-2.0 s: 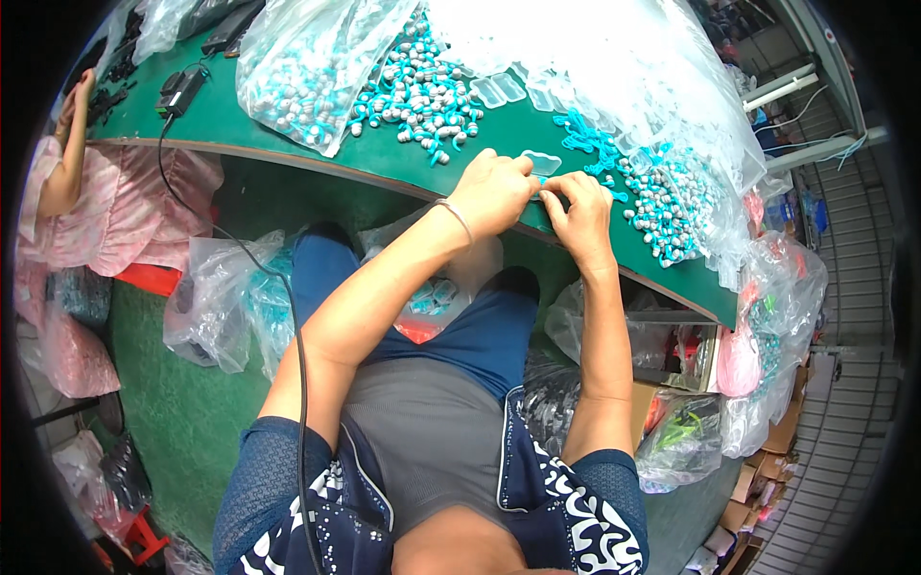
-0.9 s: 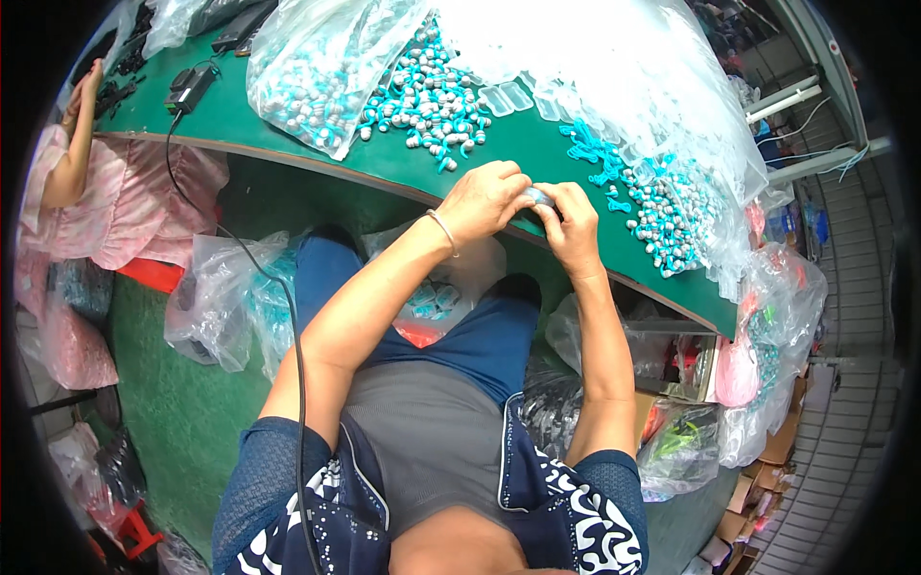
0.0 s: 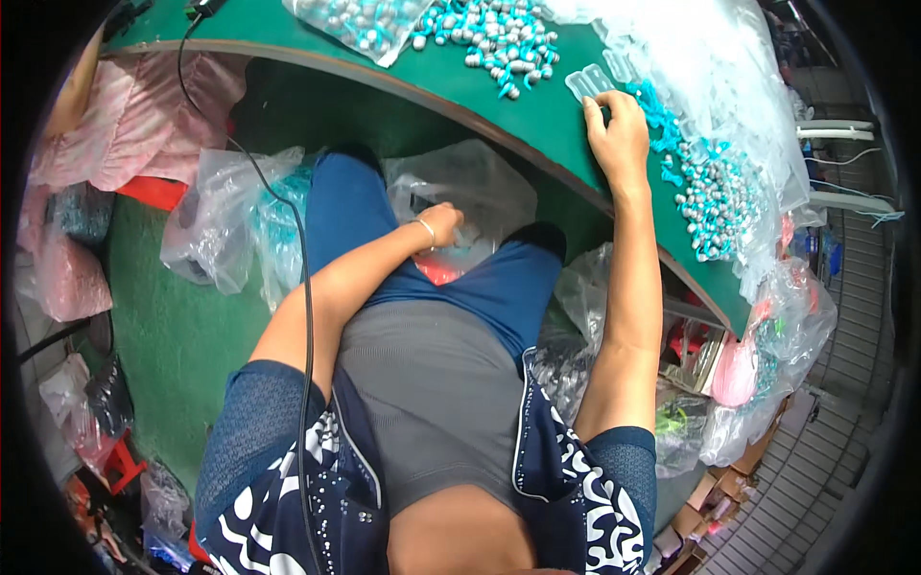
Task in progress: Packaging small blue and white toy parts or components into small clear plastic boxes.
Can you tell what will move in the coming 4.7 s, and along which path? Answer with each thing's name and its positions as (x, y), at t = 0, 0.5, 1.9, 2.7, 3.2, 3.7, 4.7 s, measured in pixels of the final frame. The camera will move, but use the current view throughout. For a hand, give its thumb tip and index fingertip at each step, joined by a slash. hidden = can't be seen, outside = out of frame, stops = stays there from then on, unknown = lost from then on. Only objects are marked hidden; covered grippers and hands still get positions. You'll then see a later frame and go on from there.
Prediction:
small clear plastic box: (590, 85) (581, 106) (581, 122) stops
blue plastic clip: hidden hidden (619, 118) (614, 156) (574, 128) (574, 124) (582, 126)
left hand: (449, 239)/(457, 225) (478, 237)/(483, 228) (545, 125)/(549, 113) (559, 142)/(570, 112) (558, 144)/(567, 113) (557, 137)/(567, 114) (535, 120)/(536, 108)
right hand: (585, 102)/(597, 104) (573, 132)/(590, 130) (625, 128)/(627, 121) (623, 161)/(618, 141) (588, 137)/(592, 129) (588, 129)/(588, 118) (647, 159)/(651, 151)

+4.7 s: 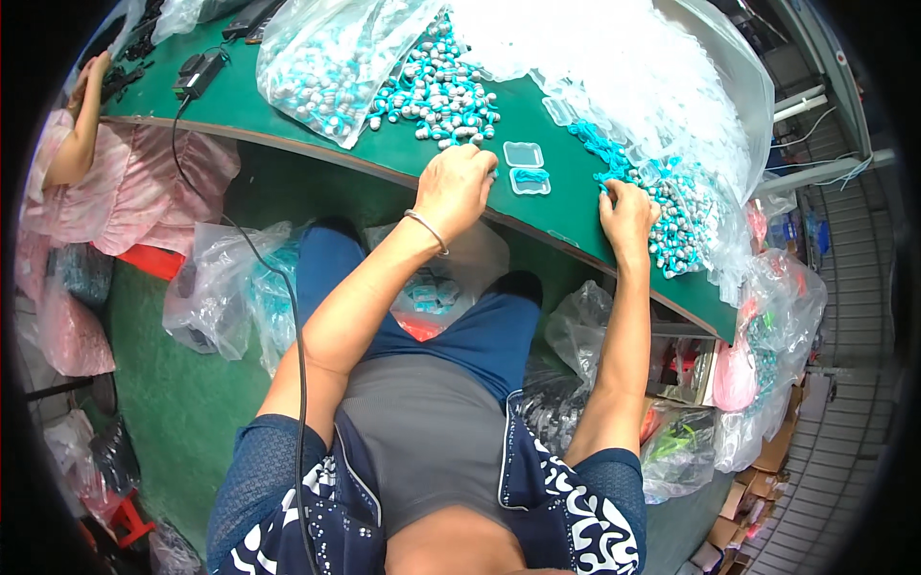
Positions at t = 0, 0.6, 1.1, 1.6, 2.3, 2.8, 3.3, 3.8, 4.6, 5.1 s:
small clear plastic box: (527, 168) (527, 168) (527, 168) (526, 168) (526, 167) (526, 167) (537, 170) (543, 182) stops
blue and white toy part: (609, 191) (563, 183) (538, 182) hidden hidden hidden hidden hidden hidden hidden
blue and white toy part: (494, 174) (514, 175) hidden hidden hidden hidden hidden hidden hidden hidden
left hand: (491, 179)/(490, 168) (513, 178)/(515, 172) (520, 183)/(521, 182) (520, 185)/(520, 167) (517, 196)/(520, 188) (526, 198)/(526, 175) (528, 198)/(530, 163) (529, 193)/(528, 164) (533, 195)/(530, 166) (527, 191)/(524, 175)
right hand: (604, 196)/(607, 187) (567, 192)/(574, 187) (542, 188)/(544, 181) (544, 188)/(547, 178) (545, 187)/(546, 178) (549, 187)/(544, 171) (538, 155)/(536, 142) (541, 200)/(545, 166) (555, 204)/(561, 171) (540, 195)/(542, 175)

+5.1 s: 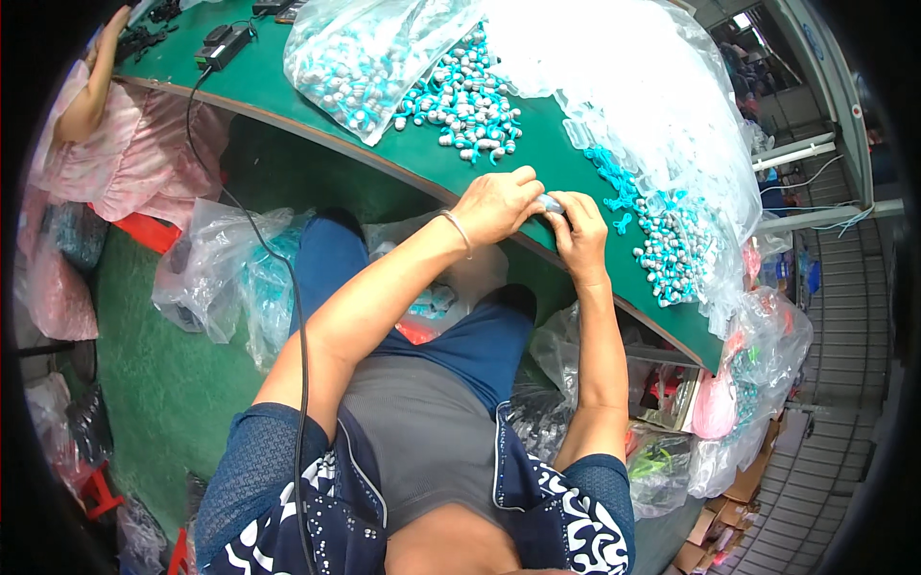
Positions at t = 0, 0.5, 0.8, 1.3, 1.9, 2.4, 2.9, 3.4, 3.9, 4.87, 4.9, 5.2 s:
small clear plastic box: (550, 204) (541, 219) (459, 293) hidden hidden hidden hidden hidden hidden hidden hidden hidden
small clear plastic box: (578, 134) (578, 134) (570, 134) (557, 161) (573, 194) (548, 195) (565, 199) (558, 193) stops
blue plastic clip: hidden hidden hidden hidden hidden hidden hidden (608, 172) (588, 181) (551, 200) stops
left hand: (537, 209)/(536, 193) (532, 233)/(527, 211) (455, 298)/(452, 287) (437, 286)/(438, 281) (502, 176)/(510, 166) (495, 167)/(506, 152) (501, 159)/(507, 150) (527, 188)/(526, 178) (527, 189)/(531, 179) (525, 199)/(534, 184) (522, 195)/(531, 184) (519, 196)/(527, 188)
right hand: (548, 213)/(553, 194) (571, 180)/(574, 162) (561, 151)/(570, 138) (553, 172)/(562, 148) (590, 187)/(593, 170) (576, 206)/(566, 186) (550, 209)/(562, 214) (612, 180)/(612, 174) (593, 197)/(595, 190) (612, 223)/(615, 212) (626, 230)/(630, 218) (623, 241)/(624, 237)

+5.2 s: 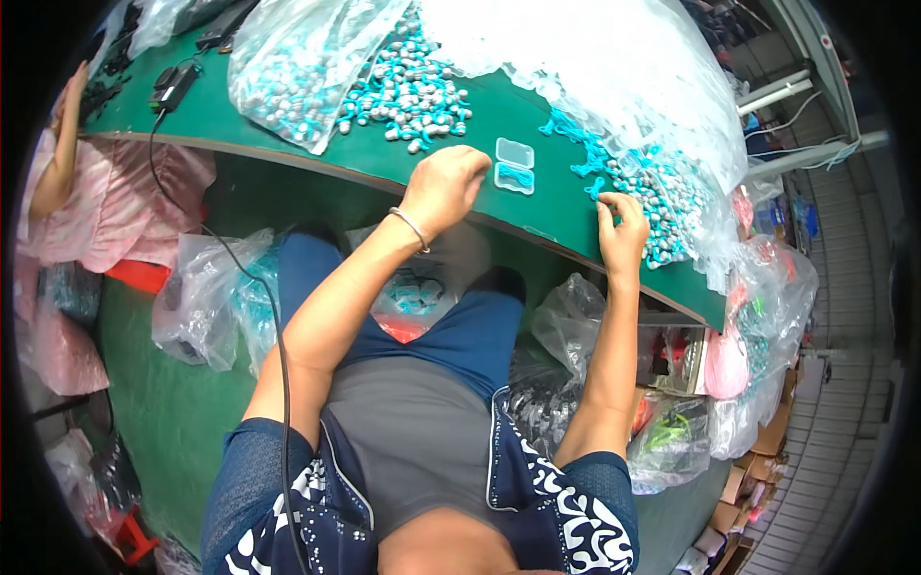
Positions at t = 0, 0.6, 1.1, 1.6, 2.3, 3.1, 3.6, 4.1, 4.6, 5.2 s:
small clear plastic box: (514, 165) (514, 165) (514, 165) (516, 164) (515, 166) (510, 179) (511, 178) (512, 178) (483, 279) hidden
blue plastic clip: (514, 175) (514, 175) (514, 175) (516, 174) (516, 178) (497, 189) hidden hidden hidden hidden
blue and white toy part: (602, 200) (563, 208) (559, 208) (523, 178) (523, 184) hidden hidden hidden hidden hidden
blue and white toy part: hidden (474, 175) (473, 179) (510, 175) (508, 180) hidden hidden hidden hidden hidden
left hand: (480, 177)/(486, 167) (466, 178)/(469, 168) (462, 183)/(463, 173) (501, 175)/(501, 170) (504, 190)/(506, 160) (494, 201)/(502, 158) (493, 193)/(494, 177) (494, 197)/(488, 185) (463, 290)/(460, 273) (404, 304)/(406, 294)
right hand: (600, 206)/(600, 201) (565, 216)/(571, 212) (562, 216)/(566, 210) (525, 185)/(528, 180) (533, 167)/(536, 155) (514, 192)/(519, 177) (503, 198)/(506, 177) (501, 200)/(503, 181) (503, 189)/(502, 173) (507, 188)/(507, 176)

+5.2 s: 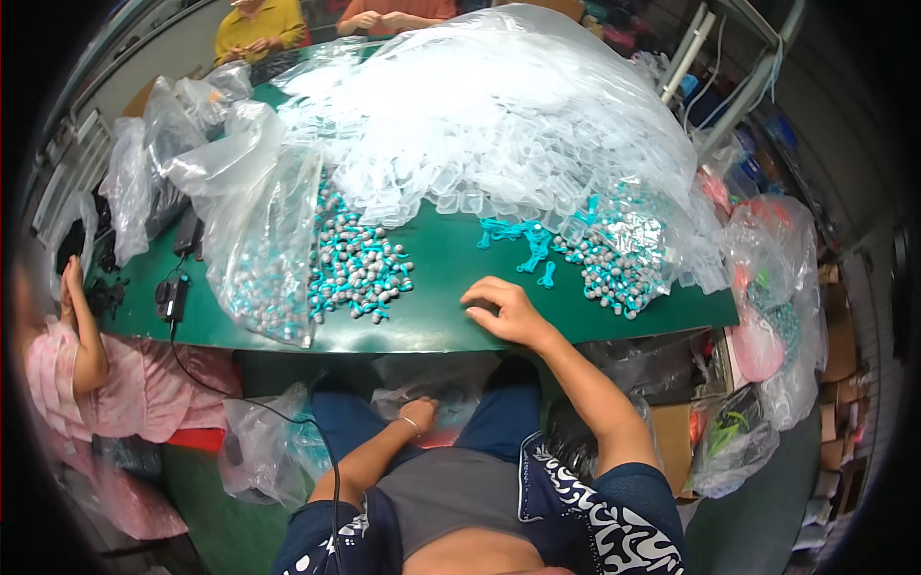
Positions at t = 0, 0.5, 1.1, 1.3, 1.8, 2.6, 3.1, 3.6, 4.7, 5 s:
small clear plastic box: hidden hidden (479, 286) (474, 295) (469, 305) (477, 306) (475, 300) stops
blue plastic clip: hidden hidden hidden hidden hidden (530, 264) (478, 299) (475, 307) stops
left hand: (437, 416)/(436, 406) (451, 365)/(455, 356) (411, 293)/(411, 280) (405, 292)/(405, 277) (414, 286)/(410, 277) (453, 310)/(453, 288) (469, 324)/(462, 301) (470, 326)/(465, 290) (470, 324)/(462, 292) (466, 321)/(460, 298)
right hand: (470, 311)/(467, 300) (486, 205)/(479, 194) (484, 266)/(481, 255) (498, 277)/(492, 259) (483, 319)/(486, 314) (541, 263)/(535, 257) (493, 304)/(492, 294) (491, 310)/(492, 299) (495, 317)/(496, 292) (496, 311)/(495, 289)

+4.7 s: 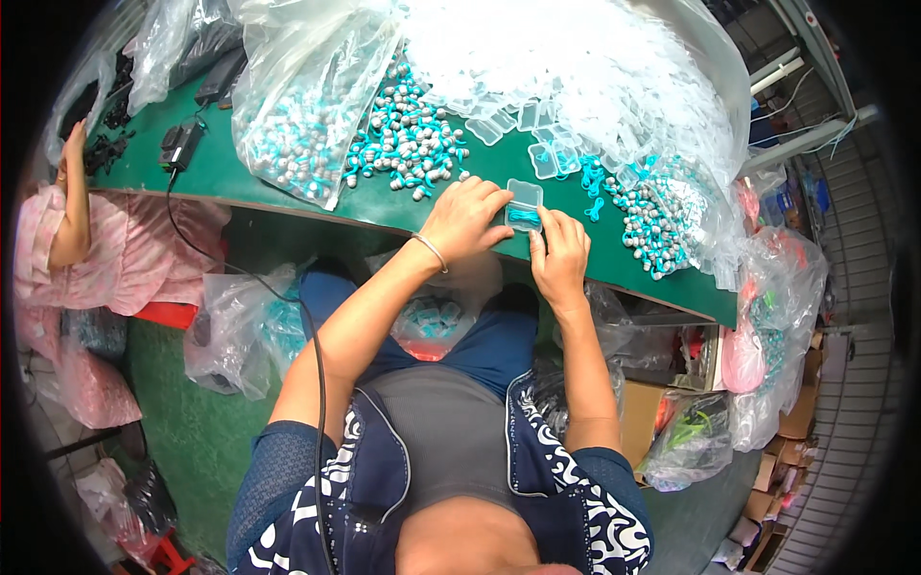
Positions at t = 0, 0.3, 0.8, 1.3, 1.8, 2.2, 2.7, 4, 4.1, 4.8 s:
blue and white toy part: hidden hidden hidden hidden hidden (595, 214) (609, 216) (540, 219) (532, 219) (529, 219)
blue and white toy part: hidden hidden (462, 175) (462, 175) (462, 175) (475, 187) hidden (511, 212) (519, 217) (517, 217)
left hand: (507, 232)/(509, 198) (505, 228)/(506, 202) (502, 224)/(505, 206) (497, 233)/(509, 202) (493, 226)/(503, 198) (464, 189)/(470, 181) (464, 194)/(471, 190) (509, 216)/(508, 210) (511, 219)/(512, 213) (506, 228)/(512, 201)
right hand: (532, 233)/(541, 209) (536, 228)/(543, 205) (523, 215)/(527, 202) (522, 211)/(524, 200) (618, 205)/(620, 195) (602, 222)/(603, 212) (613, 222)/(614, 210) (544, 228)/(549, 223) (537, 223)/(541, 218) (541, 203)/(542, 190)

